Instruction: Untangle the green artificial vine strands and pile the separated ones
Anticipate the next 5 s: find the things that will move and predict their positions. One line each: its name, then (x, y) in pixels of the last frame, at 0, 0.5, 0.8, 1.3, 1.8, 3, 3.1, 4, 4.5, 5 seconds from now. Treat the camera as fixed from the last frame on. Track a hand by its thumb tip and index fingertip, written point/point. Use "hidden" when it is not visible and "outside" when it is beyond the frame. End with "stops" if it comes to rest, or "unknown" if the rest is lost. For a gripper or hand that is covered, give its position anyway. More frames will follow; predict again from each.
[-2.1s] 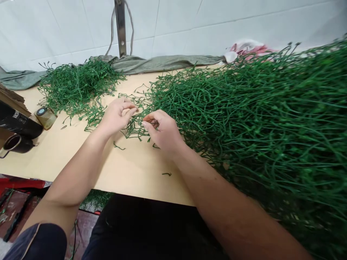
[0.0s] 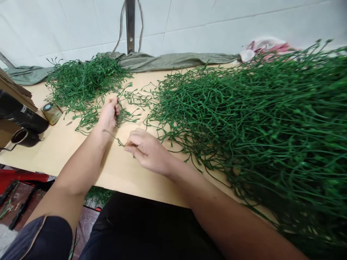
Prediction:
small tangle of green vine strands: (125, 116) (138, 123) (142, 125) (140, 125) (138, 122) (142, 128) (141, 128) (137, 123) (138, 128) (141, 128)
single green vine strand: hidden hidden (150, 110) (151, 117) (152, 127) hidden hidden hidden hidden hidden
left hand: (120, 94)/(117, 103) (141, 97)/(139, 105) (147, 102)/(143, 109) (146, 100)/(141, 109) (139, 99)/(135, 107) (147, 103)/(145, 113) (148, 104)/(145, 113) (138, 101)/(136, 108) (146, 109)/(143, 113) (149, 110)/(144, 115)

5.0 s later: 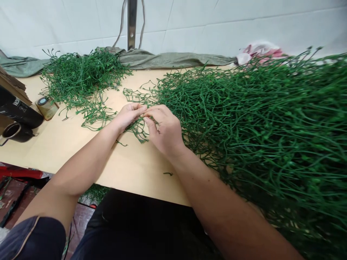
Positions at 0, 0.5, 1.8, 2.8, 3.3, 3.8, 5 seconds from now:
small tangle of green vine strands: (139, 126) (132, 114) (140, 128) (136, 124) (130, 120) (132, 125) (133, 121)
single green vine strand: (149, 117) (118, 137) hidden hidden hidden hidden hidden
left hand: (148, 107)/(143, 113) (135, 98)/(133, 105) (148, 101)/(138, 114) (146, 102)/(136, 114) (131, 100)/(127, 108) (143, 98)/(138, 111) (140, 88)/(136, 101)
right hand: (145, 118)/(141, 120) (130, 134)/(127, 140) (142, 121)/(146, 118) (145, 113)/(152, 124) (134, 131)/(146, 140) (178, 104)/(180, 94) (195, 97)/(203, 86)

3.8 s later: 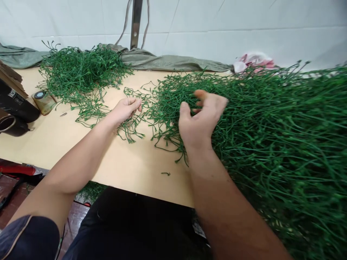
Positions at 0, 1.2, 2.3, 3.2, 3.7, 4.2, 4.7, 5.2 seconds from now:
bunch of green vine strands: hidden hidden (160, 120) (161, 113) (159, 116) (156, 114) (154, 116) (151, 121)
left hand: (145, 97)/(139, 110) (143, 86)/(138, 100) (153, 108)/(145, 119) (153, 115)/(146, 118) (158, 111)/(145, 118) (145, 113)/(147, 112) (147, 116)/(146, 115) (146, 120)/(144, 120)
right hand: (179, 106)/(181, 96) (196, 100)/(203, 89) (165, 106)/(166, 113) (160, 112)/(167, 104) (154, 113)/(162, 105) (167, 108)/(167, 104) (164, 106)/(162, 105) (151, 115)/(158, 116)

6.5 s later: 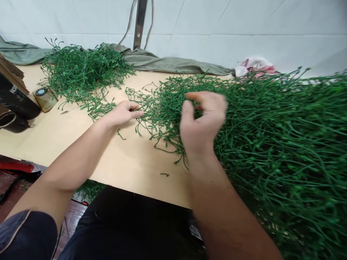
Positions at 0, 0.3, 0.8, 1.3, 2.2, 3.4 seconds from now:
left hand: (143, 115)/(133, 116) (146, 117)/(138, 118) (147, 115)/(139, 117) (144, 118)/(138, 119) (146, 110)/(139, 116) (150, 107)/(150, 112)
right hand: (185, 105)/(182, 99) (148, 121)/(148, 123) (155, 117)/(155, 122) (149, 124)/(152, 131) (151, 123)/(149, 128) (152, 120)/(152, 123)

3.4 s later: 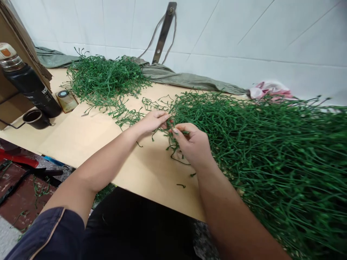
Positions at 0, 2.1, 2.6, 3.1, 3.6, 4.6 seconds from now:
bunch of green vine strands: (169, 127) (183, 135) (181, 143) (176, 137) (175, 131) (168, 130)
left hand: (170, 117)/(170, 122) (183, 140)/(177, 141) (184, 131)/(177, 135) (182, 130)/(177, 133) (181, 122)/(177, 130) (169, 119)/(164, 125)
right hand: (172, 130)/(172, 132) (201, 104)/(210, 107) (271, 116)/(278, 111) (181, 126)/(185, 128) (196, 108)/(199, 120) (310, 84)/(305, 94)

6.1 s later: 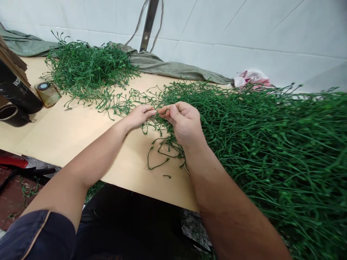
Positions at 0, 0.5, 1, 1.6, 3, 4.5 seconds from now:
bunch of green vine strands: (154, 120) (152, 122) (158, 116) (154, 112) (142, 100) (143, 107)
left hand: (157, 112)/(153, 117) (152, 113)/(148, 119) (157, 107)/(153, 114) (153, 106)/(153, 111) (141, 97)/(140, 102) (145, 95)/(144, 102)
right hand: (169, 103)/(169, 115) (257, 69)/(249, 93) (166, 108)/(166, 103) (153, 117)/(157, 119) unknown

